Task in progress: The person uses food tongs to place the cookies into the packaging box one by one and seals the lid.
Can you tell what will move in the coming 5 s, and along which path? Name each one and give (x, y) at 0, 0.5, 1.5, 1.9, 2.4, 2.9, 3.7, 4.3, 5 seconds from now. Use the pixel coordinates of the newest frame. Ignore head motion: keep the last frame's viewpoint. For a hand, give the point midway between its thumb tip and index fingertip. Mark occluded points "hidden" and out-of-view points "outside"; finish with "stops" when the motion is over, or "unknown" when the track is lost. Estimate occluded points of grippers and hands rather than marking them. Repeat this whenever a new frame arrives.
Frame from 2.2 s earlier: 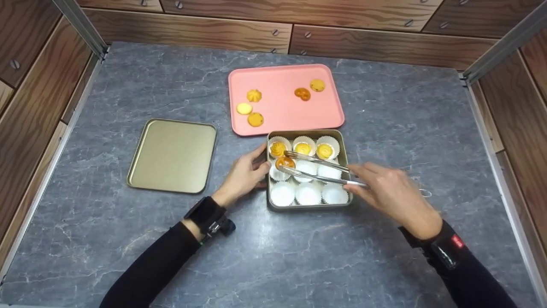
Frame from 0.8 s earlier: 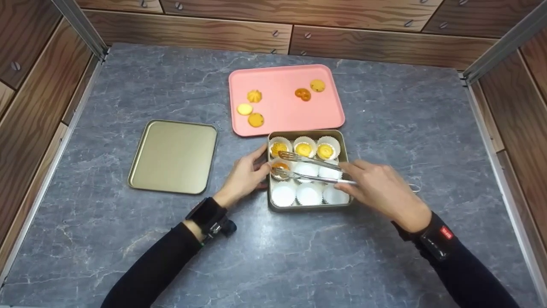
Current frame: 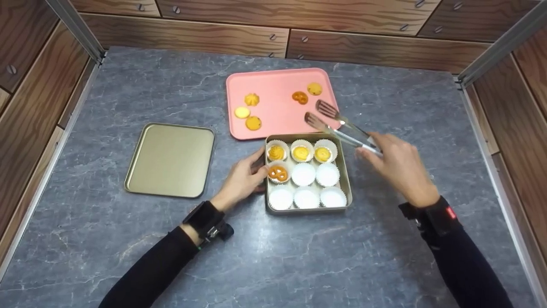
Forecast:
metal food tongs: (357, 138) (354, 127) (342, 113) (338, 112) (340, 113) (346, 115) (352, 126) (360, 137) (366, 151)
brown pretzel cookie: (300, 98) (300, 98) (300, 98) (300, 98) (302, 96) (306, 98) (307, 105) (310, 113) (311, 127)
right hand: (368, 147) (361, 138) (349, 127) (345, 125) (344, 124) (349, 125) (357, 136) (363, 145) (369, 160)

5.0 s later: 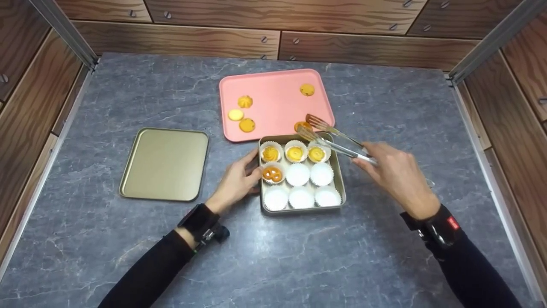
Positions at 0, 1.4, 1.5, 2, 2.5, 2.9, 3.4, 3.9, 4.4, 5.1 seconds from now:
metal food tongs: (359, 150) (361, 176) (361, 176) (358, 178) (355, 177) (353, 176) (357, 173) (362, 139) (358, 117) (350, 105)
brown pretzel cookie: (303, 127) (301, 165) (300, 166) (297, 172) stops
right hand: (362, 159) (368, 184) (367, 184) (364, 184) (361, 183) (359, 182) (362, 179) (368, 148) (365, 128) (361, 122)

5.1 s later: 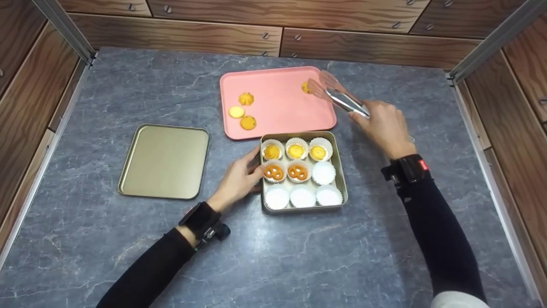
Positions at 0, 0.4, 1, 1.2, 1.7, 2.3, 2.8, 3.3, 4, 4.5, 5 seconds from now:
metal food tongs: (352, 104) (347, 102) (345, 103) (344, 104) (343, 103) (344, 107) (351, 118) (357, 129) (365, 143) (375, 153) (378, 162)
round golden chip cookie: (309, 87) (309, 87) (312, 86) (312, 86) (312, 86) (311, 87) (314, 96) (314, 104) (316, 114) (321, 123) (321, 133)
right hand: (363, 121) (357, 119) (352, 120) (351, 120) (349, 117) (350, 120) (357, 128) (361, 135) (367, 147) (376, 159) (379, 167)

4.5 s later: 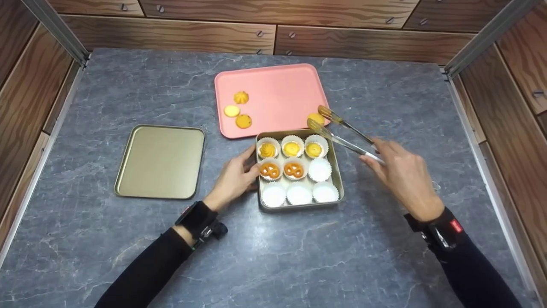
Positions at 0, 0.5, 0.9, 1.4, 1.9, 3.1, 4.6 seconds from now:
metal food tongs: (370, 149) (374, 158) (380, 163) (387, 173) (387, 180) (378, 174) (316, 113)
round golden chip cookie: (315, 120) (315, 130) (318, 136) (322, 151) (320, 163) (317, 172) (317, 172)
right hand: (371, 154) (374, 162) (380, 170) (387, 179) (384, 184) (376, 180) (323, 120)

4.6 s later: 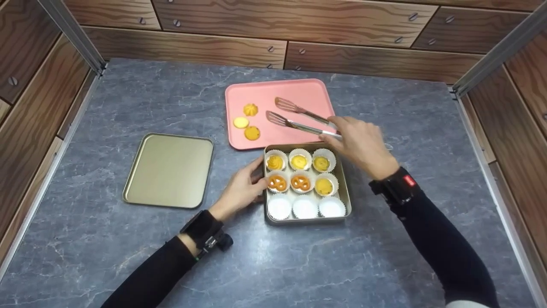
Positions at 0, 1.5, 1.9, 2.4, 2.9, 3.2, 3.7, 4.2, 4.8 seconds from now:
metal food tongs: (325, 127) (288, 114) (293, 116) (308, 118) (321, 122) (329, 123) (336, 129) stops
flower-shaped golden cookie: (250, 110) (252, 109) (255, 109) (270, 111) (281, 114) (286, 114) (289, 121) (291, 121) (296, 116)
right hand: (331, 134) (299, 126) (303, 128) (318, 132) (330, 135) (337, 137) (344, 143) stops

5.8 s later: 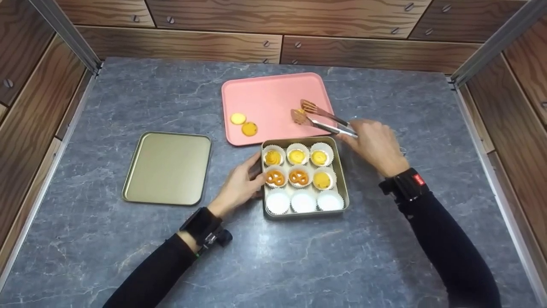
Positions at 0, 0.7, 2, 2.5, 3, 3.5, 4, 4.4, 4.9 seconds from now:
metal food tongs: (344, 127) (348, 129) (359, 137) (362, 136) (363, 137) (361, 136) (361, 136) (355, 136) (356, 136)
flower-shaped golden cookie: (300, 115) (303, 116) (310, 121) (312, 119) stops
right hand: (351, 142) (354, 144) (364, 147) (366, 147) (367, 148) (365, 150) (364, 146) (358, 147) (358, 148)

